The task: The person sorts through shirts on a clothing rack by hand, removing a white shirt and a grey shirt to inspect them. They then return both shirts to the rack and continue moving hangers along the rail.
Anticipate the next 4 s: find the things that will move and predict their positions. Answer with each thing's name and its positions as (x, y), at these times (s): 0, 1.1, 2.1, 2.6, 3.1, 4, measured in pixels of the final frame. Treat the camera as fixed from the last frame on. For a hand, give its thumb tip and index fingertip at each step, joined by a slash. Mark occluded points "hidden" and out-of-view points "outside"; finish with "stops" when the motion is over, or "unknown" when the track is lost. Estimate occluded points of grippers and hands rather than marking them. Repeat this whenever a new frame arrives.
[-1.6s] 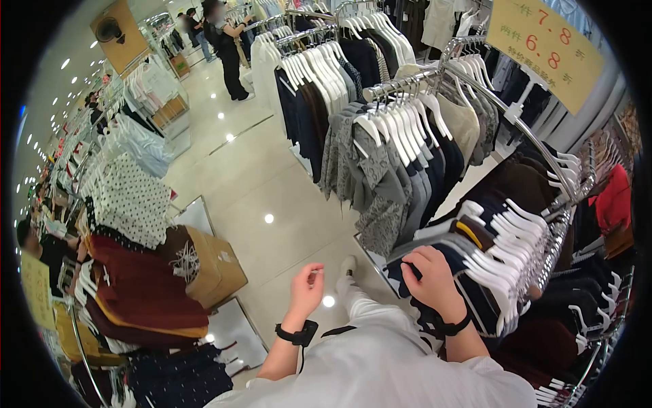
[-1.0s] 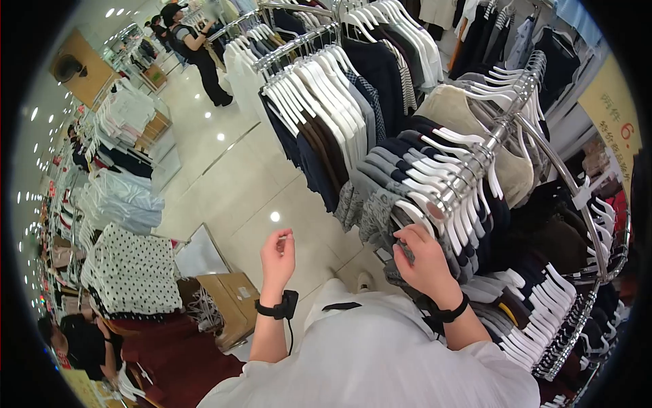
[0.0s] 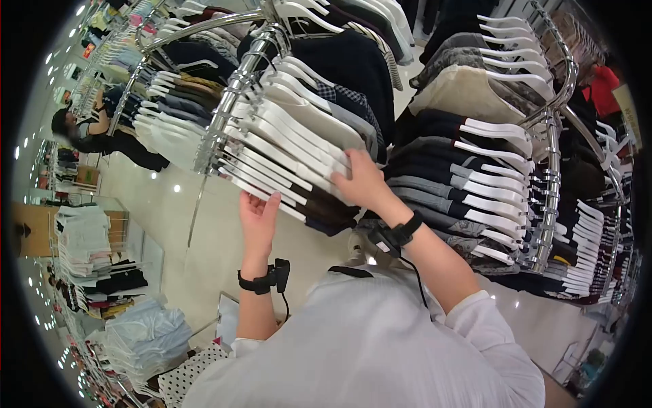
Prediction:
white long-sleeved shirt on hanger: (331, 124) (305, 105) (533, 171) (558, 334) (577, 356) (581, 368)
left hand: (275, 194)/(261, 179) (273, 194)/(261, 181) (275, 185)/(263, 175) (276, 173)/(264, 166) (428, 281)/(399, 266) (579, 347)/(592, 329)
right hand: (335, 175)/(346, 154) (315, 118)/(320, 117) unknown

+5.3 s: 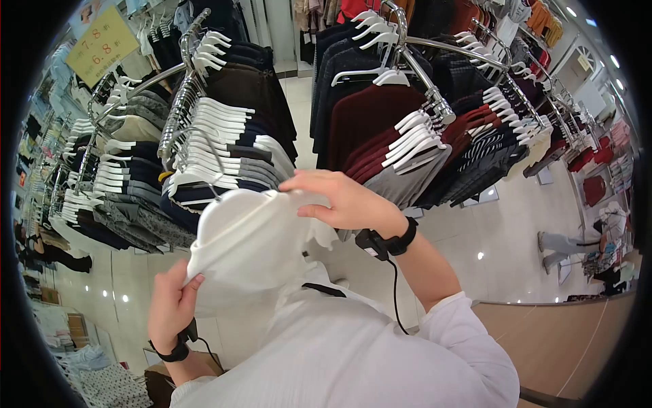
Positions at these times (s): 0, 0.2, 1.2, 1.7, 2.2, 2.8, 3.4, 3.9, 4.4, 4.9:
white long-sleeved shirt on hanger: (255, 245) (253, 226) (346, 86) (379, 111) (390, 115) (392, 101) (382, 108) (376, 125) (378, 119) (382, 112)
left hand: (200, 274)/(194, 274) (205, 251)/(198, 253) (314, 88)/(312, 89) (353, 119)/(347, 120) (367, 121)/(363, 121) (372, 100)/(370, 99) (345, 114)/(340, 112) (317, 145)/(316, 142) (337, 121)/(334, 122) (344, 140)/(344, 137)
right hand: (301, 212)/(287, 190) (359, 198)/(354, 166) (477, 107)/(475, 102) (419, 108)/(414, 101) (419, 119)/(417, 115) (428, 104)/(424, 100) (422, 104)/(421, 98) (432, 123)/(431, 120) (430, 116)/(430, 117) (445, 118)/(439, 113)

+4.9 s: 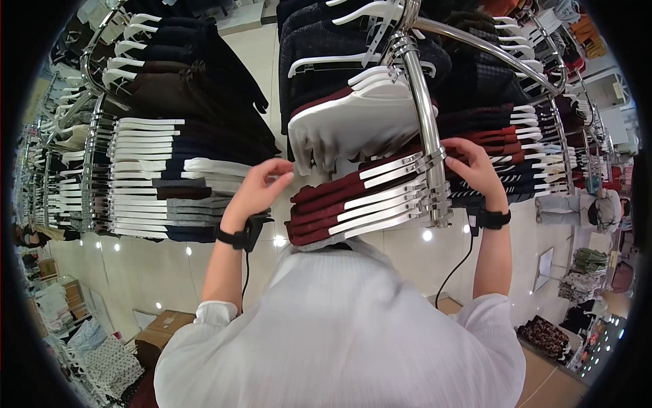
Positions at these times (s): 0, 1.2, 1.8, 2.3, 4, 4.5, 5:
white long-sleeved shirt on hanger: (354, 131) (353, 121) (356, 126) (442, 134) hidden hidden (569, 157)
burgundy top on hanger: (326, 100) (326, 100) (326, 100) (370, 102) hidden hidden (392, 144)
left hand: (289, 176)/(292, 167) (287, 156)/(286, 144) (292, 111)/(292, 100) (340, 106)/(343, 90) unknown
right hand: (447, 161)/(443, 147) (422, 113)/(419, 94) (413, 111)/(416, 101) (505, 142)/(504, 133) unknown

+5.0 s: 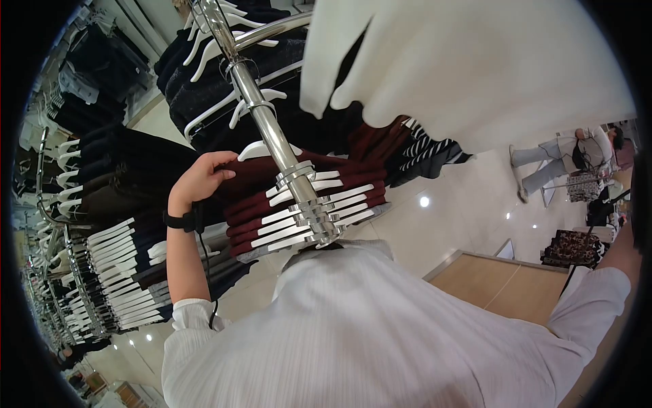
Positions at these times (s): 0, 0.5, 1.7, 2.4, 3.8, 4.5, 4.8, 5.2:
white long-sleeved shirt on hanger: (479, 71) (438, 78) (370, 128) (262, 131) (238, 136) stops
burgundy top on hanger: (265, 173) (265, 173) (275, 169) (285, 168) (279, 157) (252, 141) stops
bunch of burgundy and grey tops on hangers: (306, 212) (306, 212) (306, 212) (306, 212) (306, 212) (306, 212) (304, 208) (291, 183)
left hand: (232, 176)/(240, 162) (232, 176)/(239, 162) (239, 175)/(244, 160) (245, 182)/(247, 164) (223, 183)/(216, 174) (229, 239)/(214, 207) (267, 264)/(234, 213) (248, 222)/(222, 180)

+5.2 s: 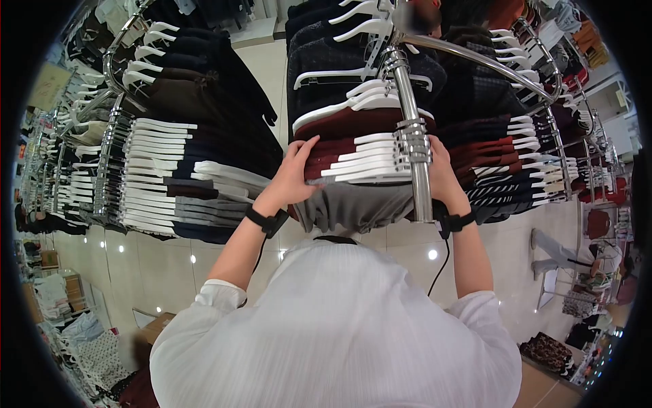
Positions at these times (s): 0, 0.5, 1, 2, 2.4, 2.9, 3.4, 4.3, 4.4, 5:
bunch of burgundy and grey tops on hangers: (365, 173) (363, 150) (364, 165) (360, 159) (348, 169) stops
bunch of grey and navy tops on hangers: (178, 218) (178, 218) (178, 218) (178, 218) (178, 218) (168, 220) (172, 216) (169, 238) (169, 243) (243, 266)
left hand: (321, 185)/(320, 136) (317, 167)/(302, 124) (316, 195)/(312, 159) (288, 203)/(281, 172) (140, 230)/(133, 238) (142, 210)/(145, 199) (137, 213)/(143, 197) (140, 245)/(137, 220) (143, 253)/(138, 226) (226, 298)/(204, 243)
right hand: (416, 172)/(414, 136) (411, 153)/(419, 128) (412, 180)/(413, 160) (411, 166)/(418, 148) (350, 210)/(341, 205) (297, 221)/(288, 218) (310, 220)/(300, 214) (312, 221)/(302, 210) (312, 223)/(301, 212) (333, 283)/(324, 247)

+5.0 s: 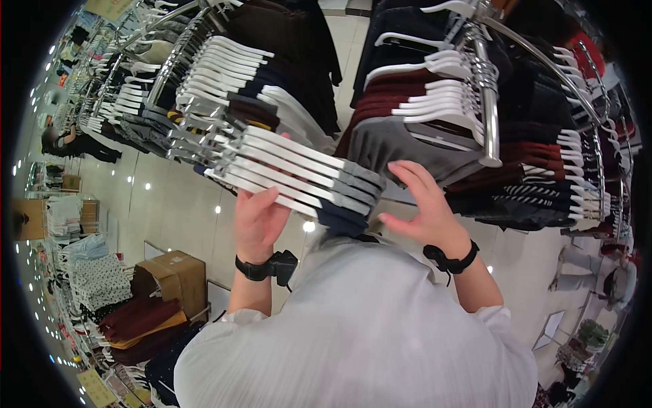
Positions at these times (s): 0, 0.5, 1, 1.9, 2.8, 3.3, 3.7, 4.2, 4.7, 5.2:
bunch of grey and navy tops on hangers: (297, 175) (381, 185) (416, 182) (426, 166) (425, 163) (425, 164) (424, 157) (419, 151) (415, 154) (418, 161)
left hand: (276, 190)/(268, 136) (414, 243)/(425, 194) (465, 255)/(490, 208) (475, 213)/(492, 170) (478, 214)/(496, 171) (481, 213)/(494, 171) (480, 197)/(486, 154) (459, 200)/(472, 161) (359, 121)/(351, 102) (368, 135)/(363, 110)
right hand: (388, 214)/(392, 168) (434, 235)/(460, 187) (484, 232)/(500, 191) (489, 199)/(495, 161) (492, 199)/(494, 162) (491, 196)/(492, 160) (490, 184)/(490, 148) (465, 179)/(483, 144) (462, 167)/(469, 142) (465, 169)/(465, 154)

